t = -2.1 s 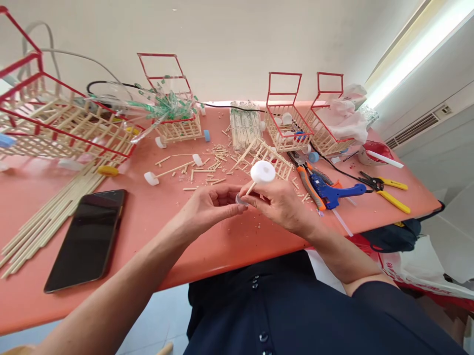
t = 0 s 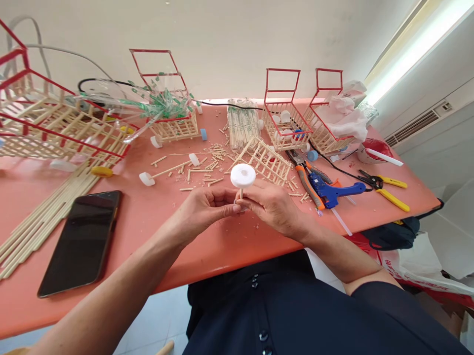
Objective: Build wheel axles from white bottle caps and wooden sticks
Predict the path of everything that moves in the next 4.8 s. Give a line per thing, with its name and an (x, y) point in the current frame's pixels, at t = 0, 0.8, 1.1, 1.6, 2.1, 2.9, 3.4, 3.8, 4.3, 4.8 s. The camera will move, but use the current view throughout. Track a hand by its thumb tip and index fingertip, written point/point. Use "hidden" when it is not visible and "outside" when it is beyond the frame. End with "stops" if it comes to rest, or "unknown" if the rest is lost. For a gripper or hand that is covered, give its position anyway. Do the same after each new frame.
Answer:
wooden axle with two white bottle caps: (241, 191) (270, 166) (253, 177) (247, 182) (305, 142) (305, 161) (344, 165) (373, 175) (303, 116) (259, 126)
left hand: (252, 213)/(247, 204) (223, 176)/(227, 174) (246, 194)/(248, 186) (248, 199)/(247, 195) (192, 174)/(202, 171) (210, 182)/(213, 188) (208, 179)/(206, 181) (217, 186)/(217, 190) (219, 190)/(215, 197) (216, 189)/(216, 195)
right hand: (237, 200)/(242, 207) (249, 181)/(249, 185) (239, 188)/(243, 194) (235, 194)/(240, 202) (282, 158)/(273, 173) (290, 176)/(286, 185) (329, 180)/(326, 190) (364, 184)/(373, 201) (299, 135)/(315, 148) (235, 116)/(239, 127)

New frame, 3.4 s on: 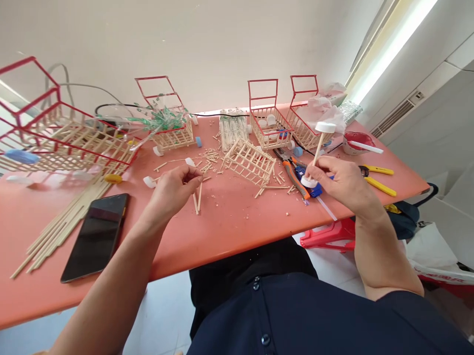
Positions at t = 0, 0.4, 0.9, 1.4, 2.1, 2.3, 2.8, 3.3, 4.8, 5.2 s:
wooden axle with two white bottle caps: (318, 153) (353, 162) (274, 113) (242, 127) (218, 138) stops
unpainted wooden stick basket frame: (250, 163) (250, 163) (250, 163) (250, 163) (250, 163) (250, 163) (250, 163) (250, 163) (236, 170) (232, 172)
L-shaped wooden stick piece: (200, 195) (200, 195) (200, 195) (208, 202) (213, 198) (212, 196) (212, 198) (213, 198) (206, 202) (206, 202)
left hand: (201, 178)/(200, 180) (209, 183)/(210, 187) (211, 187)/(209, 193) (209, 186)/(210, 192) (208, 182)/(210, 187) (208, 183)/(210, 186) (205, 183)/(205, 187) (209, 184)/(206, 188) unknown
right hand: (305, 167)/(306, 178) (345, 171)/(356, 186) (273, 130)/(290, 140) (223, 122)/(227, 131) (221, 131)/(230, 139) (215, 133)/(222, 136) (268, 176)/(272, 178) (275, 189)/(264, 191) (255, 179)/(256, 182) (241, 182)/(244, 185)

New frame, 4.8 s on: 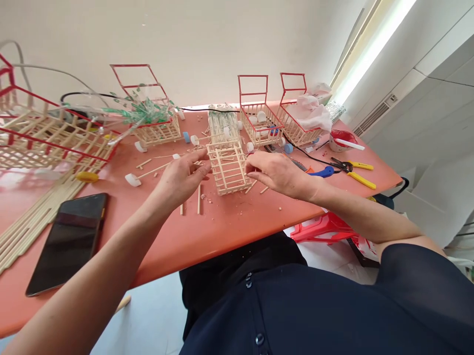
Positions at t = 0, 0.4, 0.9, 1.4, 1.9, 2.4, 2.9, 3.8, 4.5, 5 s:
L-shaped wooden stick piece: (199, 198) (199, 198) (199, 198) (199, 198) (199, 198) (199, 198) (199, 198) (199, 198) (207, 177) (208, 186)
right hand: (248, 175)/(249, 178) (233, 178)/(236, 181) (233, 179)/(234, 179) (233, 180)/(235, 178) (234, 176)/(233, 177) (237, 175)/(234, 181) (236, 178)/(237, 182) (227, 211)/(228, 212) (222, 168)/(226, 168) (219, 166)/(213, 158)

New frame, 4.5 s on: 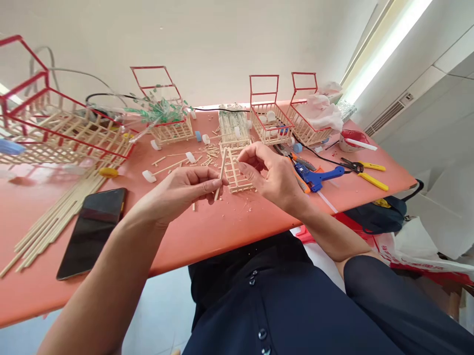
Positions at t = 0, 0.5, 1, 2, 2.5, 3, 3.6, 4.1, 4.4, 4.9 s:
L-shaped wooden stick piece: (221, 175) (222, 184) (211, 201) (216, 214) (216, 220) (216, 218) (214, 216) (216, 221) (217, 219) (221, 217)
left hand: (227, 182)/(222, 191) (229, 191)/(223, 204) (228, 182)/(227, 185) (232, 194)/(231, 199) (232, 194)/(232, 198) (231, 197)/(231, 200) (226, 195)/(227, 201) (230, 197)/(232, 201) (230, 199)/(231, 202) (234, 197)/(237, 202)
right hand: (237, 166)/(240, 167) (233, 164)/(227, 157) (226, 177)/(219, 177) (229, 197)/(219, 193) (231, 199)/(221, 192) (229, 201)/(224, 197) (234, 204)/(236, 205) (240, 201)/(240, 208) (239, 202)/(240, 210) (242, 201)/(244, 209)

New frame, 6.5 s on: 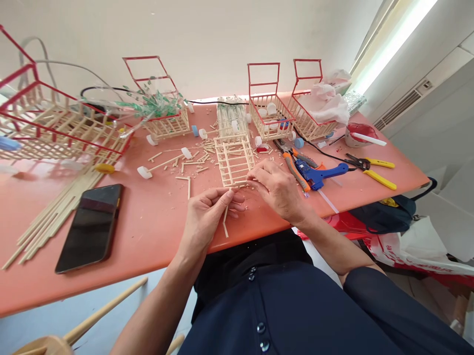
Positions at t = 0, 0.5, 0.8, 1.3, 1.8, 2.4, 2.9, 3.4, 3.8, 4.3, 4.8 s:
L-shaped wooden stick piece: (225, 213) (225, 213) (225, 214) (225, 214) (208, 207) (208, 207) (208, 207) (206, 212) (217, 197) (209, 209) (210, 209)
short wooden stick: (239, 185) (240, 185) (241, 186) (240, 194) (234, 193) (237, 201) (240, 200) (229, 206) (239, 206) stops
left hand: (238, 189)/(238, 191) (237, 189)/(237, 191) (236, 191)/(236, 192) (234, 192)/(233, 195) (211, 188)/(212, 180) (194, 170)/(199, 171) (197, 175)/(199, 180) (223, 201)/(222, 203) (212, 197)/(213, 203) (209, 199)/(214, 196) (210, 201)/(216, 199)
right hand: (249, 180)/(247, 182) (250, 177)/(246, 182) (250, 177)/(247, 182) (246, 191)/(245, 194) (244, 190)/(245, 194) (247, 198)/(245, 200) (245, 198)/(247, 195) (232, 203)/(235, 204) (253, 195)/(254, 197) (244, 195)/(244, 200) (242, 196)/(244, 198)

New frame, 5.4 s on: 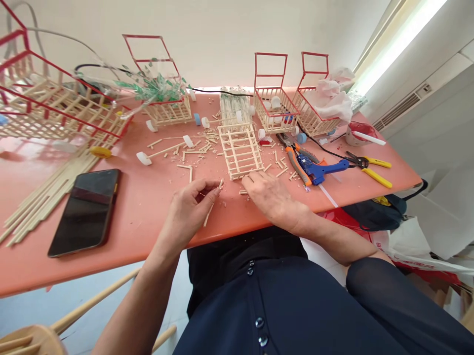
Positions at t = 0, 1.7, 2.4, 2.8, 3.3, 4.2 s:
L-shaped wooden stick piece: (213, 203) (213, 203) (213, 204) (217, 196) (221, 195) (213, 201)
short wooden stick: hidden hidden hidden hidden (237, 189) (256, 191)
left hand: (219, 189)/(222, 185) (221, 189)/(222, 185) (222, 190)/(221, 185) (228, 184)/(225, 178) (230, 188)/(228, 188) (224, 186)/(219, 185)
right hand: (251, 183)/(247, 188) (252, 159)/(248, 169) (250, 160)/(251, 168) (248, 171)/(249, 175) (244, 190)/(242, 194) (333, 175)/(325, 166)

